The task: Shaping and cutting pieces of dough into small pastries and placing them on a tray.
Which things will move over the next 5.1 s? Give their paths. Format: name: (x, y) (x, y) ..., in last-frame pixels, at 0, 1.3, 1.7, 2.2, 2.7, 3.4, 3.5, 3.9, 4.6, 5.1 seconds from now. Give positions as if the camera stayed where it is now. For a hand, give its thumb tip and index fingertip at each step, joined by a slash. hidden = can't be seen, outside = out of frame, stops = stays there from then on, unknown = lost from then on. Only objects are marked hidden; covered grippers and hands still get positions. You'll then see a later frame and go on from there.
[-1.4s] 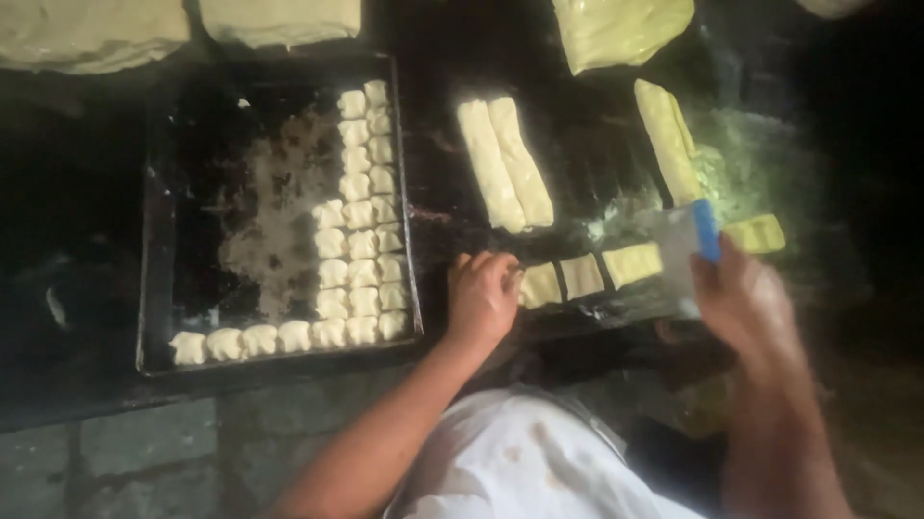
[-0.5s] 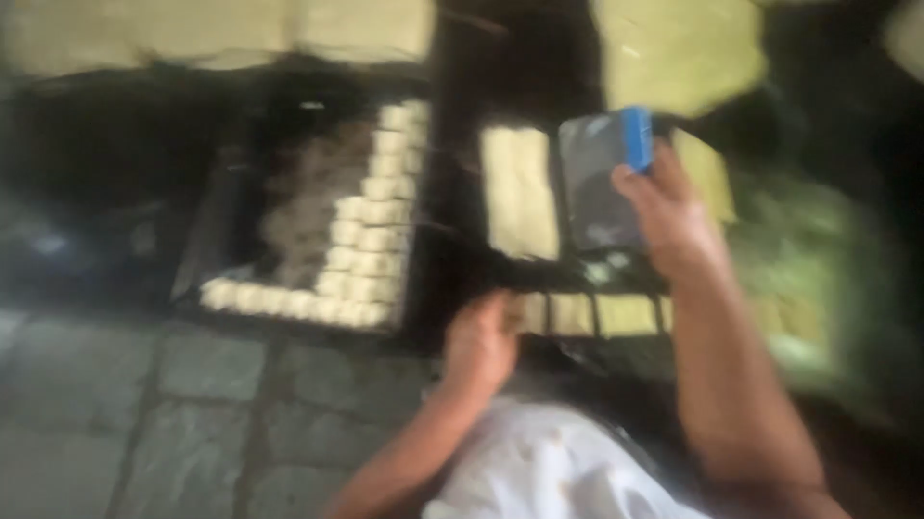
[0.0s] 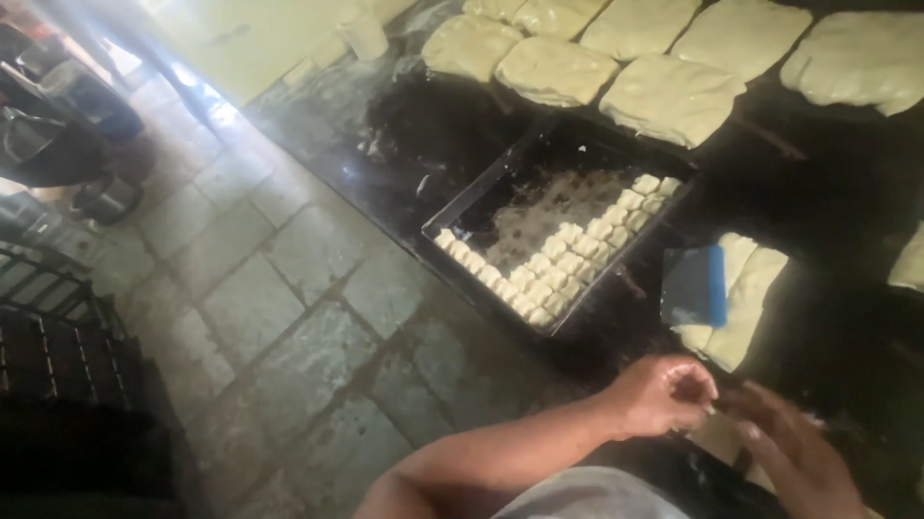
small square piece of dough: (718, 432) hidden (765, 440) (770, 460) (834, 511) (794, 499) (765, 462) (636, 356) (608, 263) (614, 270)
left hand: (704, 415)/(708, 398) (734, 382)/(739, 378) (763, 457)/(767, 402) (765, 431)/(788, 452) outside/(819, 509) (788, 504)/(795, 493) (761, 473)/(769, 466) (629, 361)/(629, 313) (600, 254)/(606, 242) (619, 258)/(619, 257)
right hand: (748, 420)/(762, 386) (757, 423)/(774, 398) (790, 438)/(781, 427) (762, 487)/(791, 467) outside/(834, 502) outside (794, 516)/(805, 505) (654, 363)/(652, 349) (657, 254)/(652, 248) (872, 500)/(882, 495)

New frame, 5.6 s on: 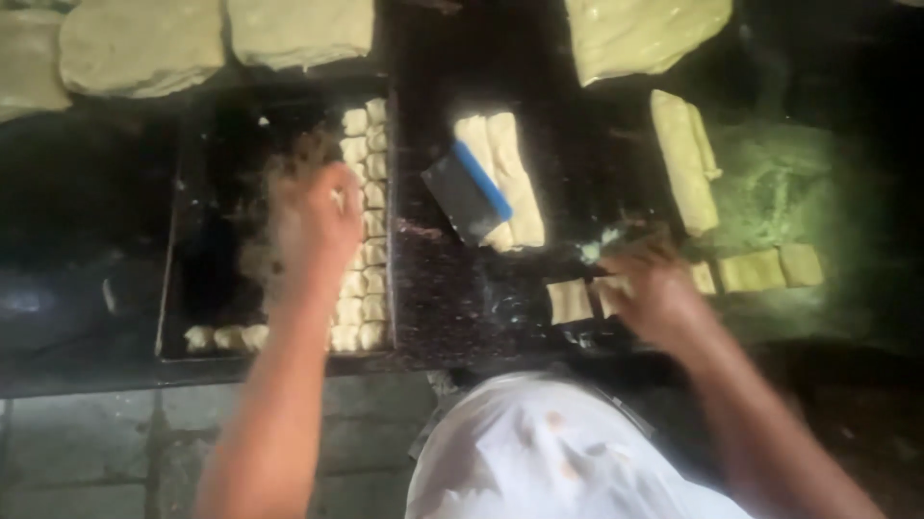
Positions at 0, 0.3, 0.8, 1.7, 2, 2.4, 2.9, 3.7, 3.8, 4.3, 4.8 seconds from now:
small square piece of dough: (569, 300) (570, 317) (537, 302) (517, 290) (516, 290) (526, 293) (556, 298) (579, 306) (575, 318) (497, 286) (433, 291)
thin strip of dough: (705, 143) (705, 143) (705, 143) (733, 141) (717, 167) stops
left hand: (360, 184)/(359, 178) (546, 307)/(536, 281) (545, 320)/(545, 284) (519, 302)/(522, 286) (514, 300)/(518, 284) (527, 303)/(527, 281) (547, 306)/(557, 295) (577, 329)/(558, 300) (578, 332)/(568, 286) (500, 293)/(501, 271) (426, 298)/(428, 277)
right hand: (604, 280)/(601, 259) (581, 321)/(584, 310) (737, 180)/(737, 165) (749, 180)/(743, 174) (782, 233)/(763, 196) (587, 341)/(573, 330) (558, 295)/(561, 284) (586, 302)/(577, 291) (572, 303)/(569, 290) (543, 329)/(541, 327) (472, 323)/(453, 272)

